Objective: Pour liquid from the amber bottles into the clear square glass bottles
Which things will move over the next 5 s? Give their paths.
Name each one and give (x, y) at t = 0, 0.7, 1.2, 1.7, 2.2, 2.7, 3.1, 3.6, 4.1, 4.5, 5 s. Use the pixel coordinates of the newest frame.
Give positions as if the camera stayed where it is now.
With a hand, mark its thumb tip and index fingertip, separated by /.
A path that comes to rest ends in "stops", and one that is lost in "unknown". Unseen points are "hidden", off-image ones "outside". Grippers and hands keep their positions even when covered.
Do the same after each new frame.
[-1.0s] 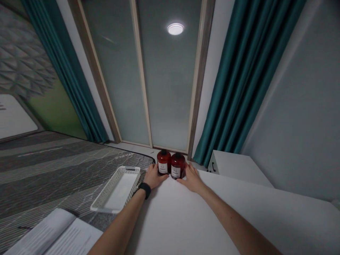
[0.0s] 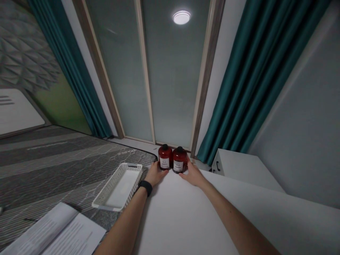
left hand: (168, 171)/(166, 163) (167, 172)/(165, 164) (166, 177)/(157, 169) (176, 193)/(169, 178) (232, 239)/(228, 220) (236, 254)/(232, 235) (235, 249)/(232, 235) (234, 249)/(232, 235) (232, 249)/(232, 235) stops
right hand: (180, 174)/(185, 154) (181, 174)/(185, 154) (184, 178)/(190, 158) (196, 199)/(196, 174) (241, 244)/(231, 207) outside/(237, 226) stops

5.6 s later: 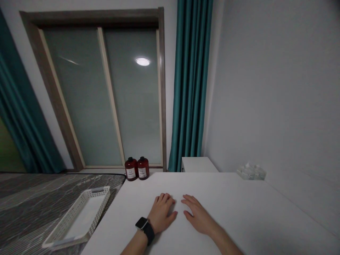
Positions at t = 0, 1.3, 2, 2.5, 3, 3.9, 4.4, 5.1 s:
clear square glass bottle: (246, 174) (246, 174) (243, 174) (227, 180) (186, 207) (175, 206) (175, 206) (179, 202)
clear square glass bottle: (258, 174) hidden (255, 171) (241, 177) (199, 197) (199, 185) stops
clear pump top with tube: (248, 166) hidden hidden hidden (188, 194) (174, 195) (173, 194) (179, 191)
right hand: (186, 213)/(181, 202) (247, 164)/(253, 164) (251, 165)/(255, 163) (233, 171)/(236, 168) (191, 204)/(191, 196) (204, 190)/(198, 181) (181, 211)/(181, 185) (184, 208)/(184, 188)

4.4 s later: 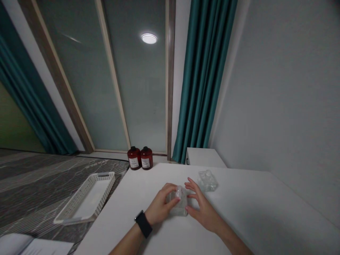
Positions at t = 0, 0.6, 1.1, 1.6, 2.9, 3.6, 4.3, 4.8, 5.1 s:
amber bottle with white label: (134, 159) (134, 159) (137, 164) (151, 184) (155, 168) stops
amber bottle with white label: (147, 159) (147, 159) (148, 162) (164, 183) (165, 181) stops
small black bottle cap: (146, 148) (146, 149) (146, 150) (162, 170) stops
clear square glass bottle: (179, 202) (184, 197) (184, 197) (186, 194) (187, 194) (187, 198) (181, 210) (182, 207) (188, 193)
clear pump top with tube: (179, 192) (184, 187) (185, 188) (187, 183) (188, 183) (189, 187) (181, 201) (182, 196) (191, 181)
left hand: (180, 198)/(182, 193) (152, 159)/(153, 155) (151, 151)/(147, 152) (167, 171)/(163, 170) (152, 181)/(147, 165) (172, 200)/(174, 187) (183, 206)/(186, 202) (180, 206)/(178, 195) (163, 189)/(160, 178)
right hand: (186, 210)/(188, 181) (189, 204)/(190, 183) (189, 204)/(189, 186) (191, 200)/(189, 184) (192, 200)/(190, 185) (193, 207)/(193, 184) (186, 225)/(189, 187) (186, 218)/(191, 186) (191, 202)/(198, 181)

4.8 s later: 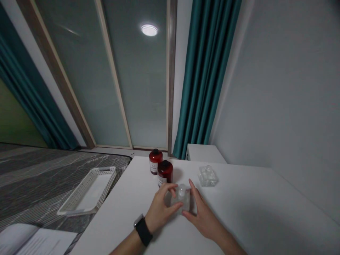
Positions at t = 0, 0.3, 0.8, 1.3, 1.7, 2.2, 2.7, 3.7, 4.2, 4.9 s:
amber bottle with white label: (165, 175) (165, 175) (165, 179) (165, 191) (169, 193) (168, 194) (169, 193) (170, 194) (171, 194) (168, 187)
small black bottle cap: (165, 164) (165, 164) (166, 167) (169, 181) (172, 186) (170, 185) (171, 183) (172, 185) (174, 185) (214, 183)
clear square glass bottle: (182, 200) (188, 187) stops
clear pump top with tube: (182, 191) (191, 176) stops
left hand: (180, 200)/(178, 190) (163, 183)/(160, 173) (169, 184)/(164, 167) (171, 201)/(168, 176) (171, 204)/(172, 180) (173, 204)/(172, 178) (173, 204)/(173, 178) (174, 205)/(173, 178) (174, 206)/(174, 179) (171, 194)/(167, 174)
right hand: (186, 211)/(191, 180) (191, 196)/(198, 176) (202, 192)/(197, 184) (167, 180)/(168, 179) (172, 186)/(169, 186) (174, 186)/(167, 183) (174, 185)/(168, 181) (176, 187)/(169, 181) (174, 187)/(172, 183) (215, 186)/(215, 188)

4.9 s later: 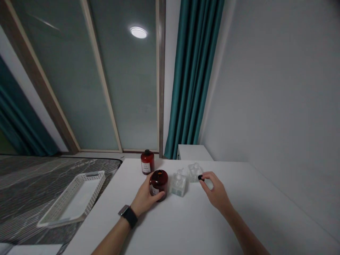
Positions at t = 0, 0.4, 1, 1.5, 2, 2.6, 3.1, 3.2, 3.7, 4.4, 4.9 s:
amber bottle with white label: (159, 185) (158, 182) (159, 181) (158, 178) stops
small black bottle cap: (200, 177) (207, 185) stops
clear square glass bottle: (178, 185) (178, 185) (178, 185) (178, 185) (175, 198) stops
clear pump top with tube: (180, 174) (180, 174) (180, 174) (179, 176) (175, 189) (171, 190) (171, 191) (172, 190) (171, 191) (173, 191) (174, 189)
left hand: (162, 192)/(158, 173) (161, 187)/(156, 171) (161, 188)/(157, 171) (161, 183)/(154, 168) (172, 198)/(172, 185) (173, 198)/(173, 191) (167, 199)/(170, 184) (167, 198)/(169, 184) (169, 201)/(172, 189) (171, 213)/(172, 191) (172, 213)/(172, 192)
right hand: (201, 180)/(201, 182) (208, 186)/(206, 185) (187, 181)/(189, 169) (179, 189)/(186, 168) (179, 213)/(175, 187) (175, 215)/(172, 191) (175, 215)/(172, 189) (176, 215)/(172, 189) (176, 214)/(172, 188) (174, 202)/(176, 179) (176, 201)/(177, 178)

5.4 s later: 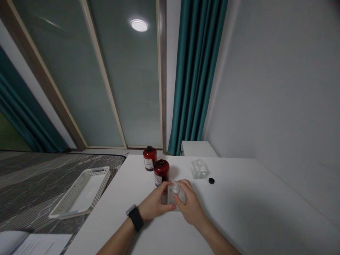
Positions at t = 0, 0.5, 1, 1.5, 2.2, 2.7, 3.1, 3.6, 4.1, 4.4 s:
clear pump top with tube: (176, 188) (186, 183) (192, 178) (193, 177) (195, 178) (192, 178) (193, 178) (208, 173) (228, 181) (222, 181)
right hand: (176, 194)/(173, 182) (185, 187)/(188, 174) (191, 180)/(196, 170) (191, 179)/(196, 169) (192, 179)/(197, 170) (193, 177)/(195, 169) (195, 177)/(197, 170) (208, 172)/(211, 168) (225, 180)/(230, 175) (221, 182)/(223, 176)

